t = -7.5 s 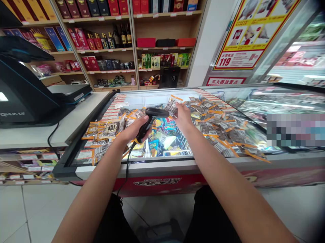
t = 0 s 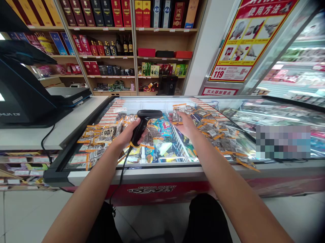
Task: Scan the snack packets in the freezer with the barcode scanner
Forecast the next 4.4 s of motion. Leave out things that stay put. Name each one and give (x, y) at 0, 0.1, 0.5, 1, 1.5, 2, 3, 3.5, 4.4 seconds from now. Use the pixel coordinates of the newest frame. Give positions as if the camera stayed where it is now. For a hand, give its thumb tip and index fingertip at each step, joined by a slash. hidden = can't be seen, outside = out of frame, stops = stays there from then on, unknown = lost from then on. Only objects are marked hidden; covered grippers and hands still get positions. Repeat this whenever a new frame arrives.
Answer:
black handheld barcode scanner: (143, 122) (146, 124) (147, 126) (142, 120) (137, 117) stops
orange-edged clear snack packet: (177, 115) (179, 113) (175, 114) (171, 120) (153, 125) hidden hidden hidden hidden
orange-edged clear snack packet: hidden hidden hidden hidden hidden (180, 114) (169, 114) hidden hidden
left hand: (141, 118)/(144, 132) (143, 120)/(146, 135) (144, 120)/(147, 137) (139, 115)/(145, 128) (135, 112)/(141, 123) (138, 114)/(143, 126) (136, 114)/(143, 124) (135, 113)/(142, 123) (137, 114)/(144, 123)
right hand: (176, 109)/(174, 112) (184, 103)/(175, 110) (181, 106)/(171, 111) (172, 113)/(171, 121) (160, 122)/(160, 120) (177, 116)/(179, 113) (173, 106)/(166, 110) unknown

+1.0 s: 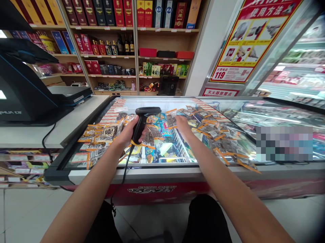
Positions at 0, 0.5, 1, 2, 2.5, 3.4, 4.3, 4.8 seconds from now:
orange-edged clear snack packet: (172, 119) (153, 124) hidden hidden hidden hidden hidden hidden
orange-edged clear snack packet: hidden hidden (180, 114) (169, 114) hidden hidden hidden hidden
orange-edged clear snack packet: hidden hidden hidden hidden hidden (189, 110) (178, 119) (170, 111)
right hand: (173, 113)/(171, 120) (161, 122)/(160, 120) (178, 116)/(180, 113) (174, 106)/(166, 110) unknown

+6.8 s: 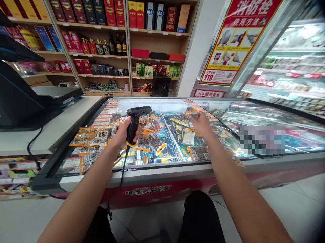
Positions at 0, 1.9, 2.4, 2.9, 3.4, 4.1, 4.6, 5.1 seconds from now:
black handheld barcode scanner: (135, 119) (128, 115) (137, 122) (140, 125) (124, 114) (128, 115) (129, 117) (141, 127)
orange-edged clear snack packet: hidden (194, 120) (168, 111) (162, 110) (150, 119) (147, 125) (147, 125) hidden
orange-edged clear snack packet: hidden hidden hidden hidden hidden (196, 123) (170, 122) (167, 114)
left hand: (133, 116)/(139, 125) (124, 110)/(131, 123) (134, 118)/(142, 128) (138, 121)/(141, 136) (119, 109)/(129, 122) (123, 109)/(131, 122) (127, 112)/(134, 122) (139, 123)/(141, 136)
right hand: (189, 117)/(192, 116) (188, 126)/(190, 119) (175, 103)/(167, 106) (172, 101)/(163, 105) (152, 117)/(151, 115) (187, 125)/(192, 124) (167, 123)/(170, 120) (170, 106)/(165, 106)

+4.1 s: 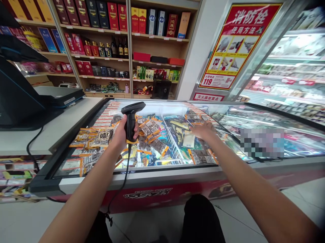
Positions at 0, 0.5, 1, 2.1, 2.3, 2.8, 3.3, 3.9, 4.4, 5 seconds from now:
black handheld barcode scanner: (131, 117) (132, 118) (144, 128) (122, 115) (126, 115) (130, 117) (133, 119) (139, 122) (139, 122) (131, 118)
orange-edged clear snack packet: (197, 126) (171, 124) (169, 116) (153, 127) hidden hidden hidden hidden hidden hidden
orange-edged clear snack packet: hidden hidden hidden hidden (189, 118) (188, 121) (181, 114) (169, 115) (167, 115) (152, 126)
left hand: (127, 110)/(134, 123) (130, 113)/(137, 124) (142, 124)/(143, 138) (117, 110)/(127, 119) (122, 111)/(130, 121) (127, 112)/(133, 123) (130, 115)/(139, 123) (135, 118)/(141, 131) (135, 119)/(140, 132) (129, 114)/(136, 123)
right hand: (188, 128)/(193, 127) (168, 126)/(171, 123) (172, 108)/(167, 108) (168, 119)/(171, 111) (188, 121)/(190, 115) (182, 124)/(186, 123) (173, 115)/(179, 115) (164, 117)/(166, 112) (163, 116)/(164, 114) (158, 119)/(156, 112)

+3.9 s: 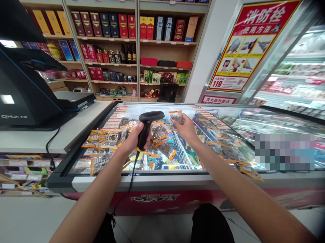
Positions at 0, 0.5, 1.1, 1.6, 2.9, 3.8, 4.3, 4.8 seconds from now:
black handheld barcode scanner: (147, 125) (147, 125) (140, 121) (142, 122) (146, 125) (135, 118) (138, 120) (139, 121)
orange-edged clear snack packet: (176, 119) (175, 118) (159, 129) hidden hidden hidden hidden hidden
orange-edged clear snack packet: hidden hidden hidden (199, 143) (176, 119) (162, 124) hidden hidden
left hand: (144, 122)/(149, 134) (144, 122)/(148, 135) (137, 117)/(144, 126) (139, 119)/(147, 128) (144, 123)/(148, 135) (131, 114)/(138, 124) (135, 115)/(142, 124) (137, 118)/(142, 125)
right hand: (171, 120)/(174, 116) (170, 120)/(172, 117) (165, 123)/(163, 115) (197, 143)/(197, 143) (174, 118)/(171, 115) (164, 120)/(164, 116) (202, 134)/(208, 130) (186, 136)/(189, 130)

